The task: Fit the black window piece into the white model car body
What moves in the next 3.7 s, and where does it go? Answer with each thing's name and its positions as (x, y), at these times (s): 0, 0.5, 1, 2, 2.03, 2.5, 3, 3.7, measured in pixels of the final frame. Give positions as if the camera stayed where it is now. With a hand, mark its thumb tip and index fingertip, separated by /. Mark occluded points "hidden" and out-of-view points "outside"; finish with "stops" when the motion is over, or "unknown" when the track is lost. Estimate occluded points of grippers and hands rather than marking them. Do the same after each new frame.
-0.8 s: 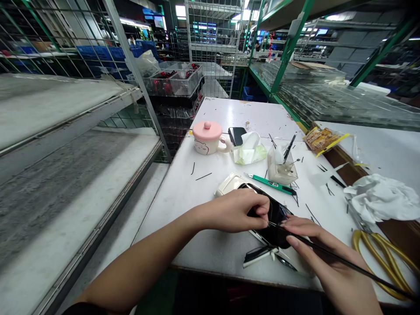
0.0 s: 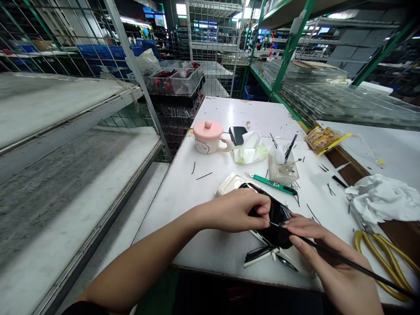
black tweezers: (346, 262) (348, 260) (348, 260) (347, 257) (347, 257) (345, 253) (339, 247) (330, 209)
small thin black trim strip: (275, 225) (275, 224) (275, 225) (275, 225) (275, 225) (274, 225) (274, 228) (268, 220)
left hand: (266, 225)/(257, 215) (268, 225)/(256, 215) (267, 225)/(256, 215) (269, 228)/(255, 215) (269, 228)/(255, 215) (269, 227)/(255, 214) (269, 230)/(255, 216) (258, 219)/(250, 212)
right hand: (292, 240)/(291, 238) (294, 239)/(293, 238) (292, 238)/(298, 241) (291, 241)/(294, 236) (290, 240)/(294, 236) (293, 237)/(294, 235) (293, 238)/(295, 238) (322, 214)/(338, 228)

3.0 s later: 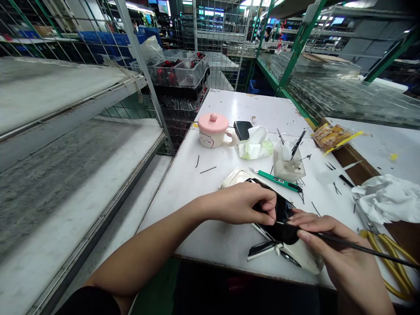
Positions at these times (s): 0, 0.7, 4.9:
black tweezers: (348, 244) (336, 207) (363, 215)
small thin black trim strip: (280, 223) (275, 214) (266, 201)
left hand: (275, 225)/(262, 211) (264, 213)/(257, 206) (261, 203)/(250, 194)
right hand: (299, 234)/(302, 233) (327, 211)/(343, 226) unknown

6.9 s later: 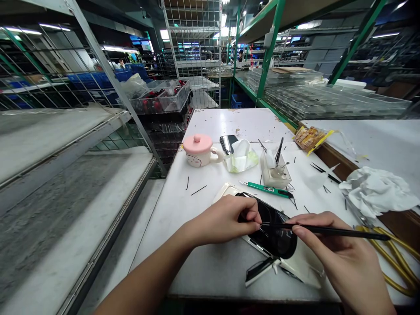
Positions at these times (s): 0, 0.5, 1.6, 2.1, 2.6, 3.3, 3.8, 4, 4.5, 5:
black tweezers: (328, 231) (329, 235) (309, 269) (306, 266) (301, 261) (302, 264) (297, 266) (295, 263) (281, 245) (317, 270)
small thin black trim strip: (266, 224) (266, 227) (267, 252) (267, 251) (265, 249) (264, 249) (261, 248) (261, 247) hidden hidden
left hand: (256, 229)/(245, 221) (255, 231)/(246, 222) (252, 232)/(257, 220) (252, 232)/(257, 221) (252, 232)/(258, 219) (252, 232)/(258, 218) (251, 231)/(257, 220) (252, 232)/(256, 221) (248, 225)/(247, 214) (244, 232)/(247, 217)
right hand: (292, 228)/(293, 226) (293, 230)/(294, 230) (282, 260)/(280, 264) (281, 259)/(279, 262) (278, 255)/(278, 259) (277, 257)/(276, 260) (274, 255)/(275, 262) (273, 253)/(274, 260) (265, 240)/(276, 258) (281, 249)/(282, 259)

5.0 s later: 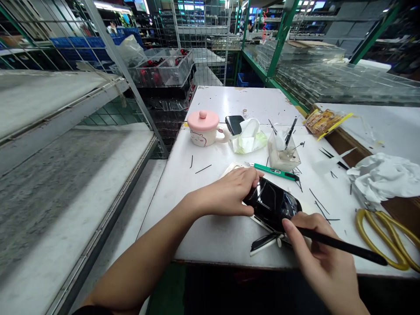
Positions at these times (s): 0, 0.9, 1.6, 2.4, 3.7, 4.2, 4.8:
black tweezers: (330, 242) (308, 237) (307, 236) (308, 228) (323, 234) (314, 240) (311, 238)
left hand: (249, 208)/(254, 194) (249, 208)/(256, 196) (250, 208)/(257, 197) (252, 208)/(260, 199) (251, 208)/(260, 199) (255, 207)/(263, 194) (255, 206)/(261, 194)
right hand: (286, 224)/(287, 233) (276, 225)/(279, 235) (274, 224)/(278, 235) (277, 217)/(282, 229) (284, 220)/(285, 228) (280, 225)/(284, 235) (277, 224)/(280, 233)

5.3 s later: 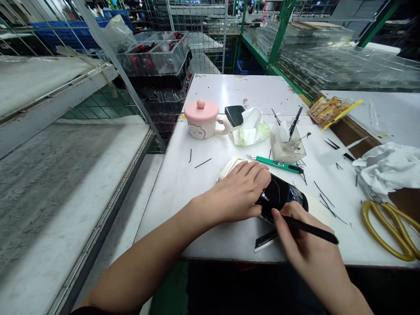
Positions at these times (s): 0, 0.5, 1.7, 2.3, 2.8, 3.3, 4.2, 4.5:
black tweezers: (302, 226) (317, 239) (310, 245) (317, 252) (315, 249) (317, 250) (309, 245) (306, 244)
right hand: (275, 215)/(286, 232) (282, 219)/(283, 227) (279, 226)/(281, 235) (284, 233)/(287, 239) stops

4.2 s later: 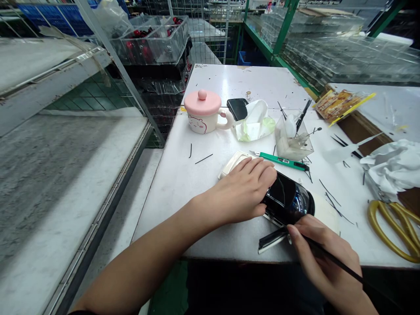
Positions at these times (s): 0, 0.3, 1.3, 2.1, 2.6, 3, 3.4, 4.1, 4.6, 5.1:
black tweezers: (332, 257) (329, 257) (322, 231) outside (361, 204) stops
thin needle applicator: hidden hidden hidden hidden hidden (302, 133) (352, 153) (299, 212) (294, 214) (294, 214)
left hand: (262, 199)/(270, 183) (262, 199)/(271, 184) (260, 197)/(271, 183) (254, 198)/(263, 189) (251, 199)/(262, 187) (255, 205)/(275, 178) (265, 213)/(297, 188) stops
right hand: (290, 233)/(292, 241) (288, 232)/(291, 242) (303, 221)/(302, 228) (388, 208)/(395, 221) (327, 160)/(329, 161) (318, 112)/(318, 123) outside (320, 205)/(324, 212) (308, 212)/(313, 219) (307, 216)/(312, 223)

